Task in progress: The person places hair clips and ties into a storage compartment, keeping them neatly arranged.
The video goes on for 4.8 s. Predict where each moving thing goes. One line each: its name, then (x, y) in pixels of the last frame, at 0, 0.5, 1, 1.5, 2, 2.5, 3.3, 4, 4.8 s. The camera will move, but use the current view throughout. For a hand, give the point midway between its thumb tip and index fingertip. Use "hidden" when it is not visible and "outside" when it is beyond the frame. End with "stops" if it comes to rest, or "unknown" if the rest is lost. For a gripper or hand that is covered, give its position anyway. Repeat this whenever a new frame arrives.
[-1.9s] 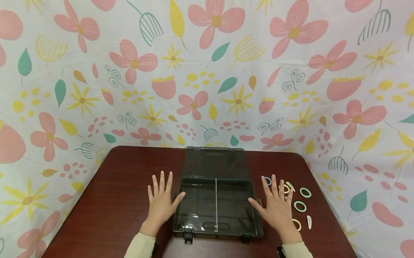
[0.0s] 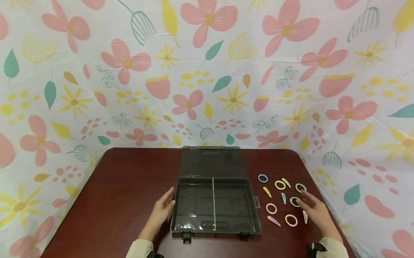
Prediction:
mint green hair tie: (295, 202) (295, 202) (295, 200) (297, 201) (291, 195) (275, 182) (235, 171) (206, 172) (186, 181)
right hand: (306, 195) (305, 200) (307, 202) (308, 200) (301, 192) (287, 181) (247, 170) (218, 171) (196, 179)

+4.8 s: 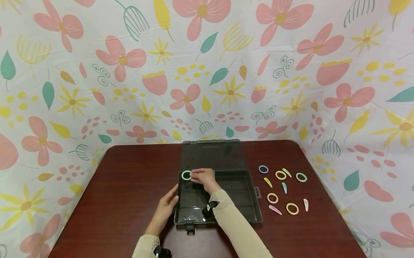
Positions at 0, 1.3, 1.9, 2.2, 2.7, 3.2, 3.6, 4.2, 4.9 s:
right hand: (197, 173) (196, 179) (199, 174) (209, 165) (242, 151) (281, 154) (301, 159) (314, 172) (309, 176)

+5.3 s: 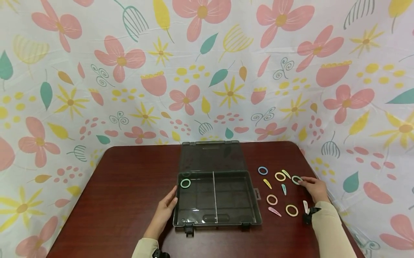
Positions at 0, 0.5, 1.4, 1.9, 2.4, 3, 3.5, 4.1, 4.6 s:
light green hair tie: (297, 180) (298, 182) (292, 172) (278, 164) (254, 160) (225, 159) (206, 163) (192, 173) (189, 178)
right hand: (306, 180) (308, 182) (301, 169) (287, 162) (265, 158) (236, 158) (216, 162) (202, 171) (199, 177)

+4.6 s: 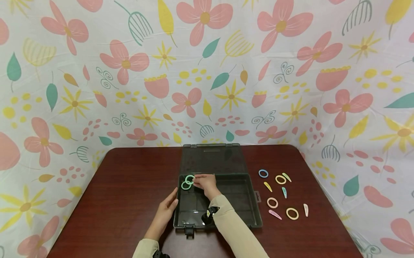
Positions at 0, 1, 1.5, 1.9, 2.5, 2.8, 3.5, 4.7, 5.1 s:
right hand: (200, 179) (199, 181) (199, 178) (205, 168) (233, 159) (252, 157) (281, 163) (273, 168) (271, 171)

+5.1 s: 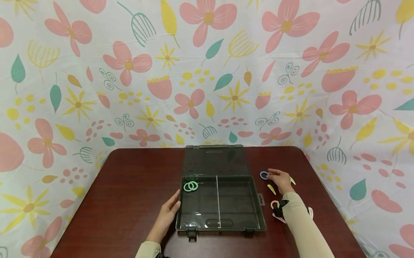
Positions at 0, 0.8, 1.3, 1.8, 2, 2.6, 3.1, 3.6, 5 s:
blue hair tie: (265, 175) (265, 178) (265, 172) (260, 165) (257, 162) (236, 164) (219, 170) (208, 177) (197, 183)
right hand: (275, 173) (275, 173) (276, 168) (271, 163) (267, 161) (246, 162) (228, 168) (217, 174) (207, 180)

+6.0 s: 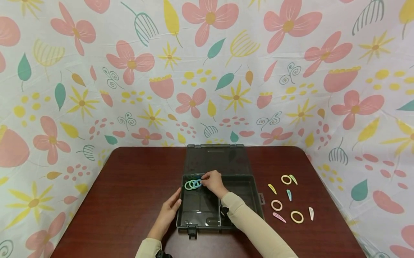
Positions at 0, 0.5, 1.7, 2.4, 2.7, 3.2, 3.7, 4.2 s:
yellow hair tie: (286, 180) (286, 180) (286, 180) (286, 180) (286, 179) (282, 179) (278, 178) (277, 179)
right hand: (208, 180) (210, 176) (271, 166) (297, 174) (297, 177) (293, 177) (289, 178) (288, 180)

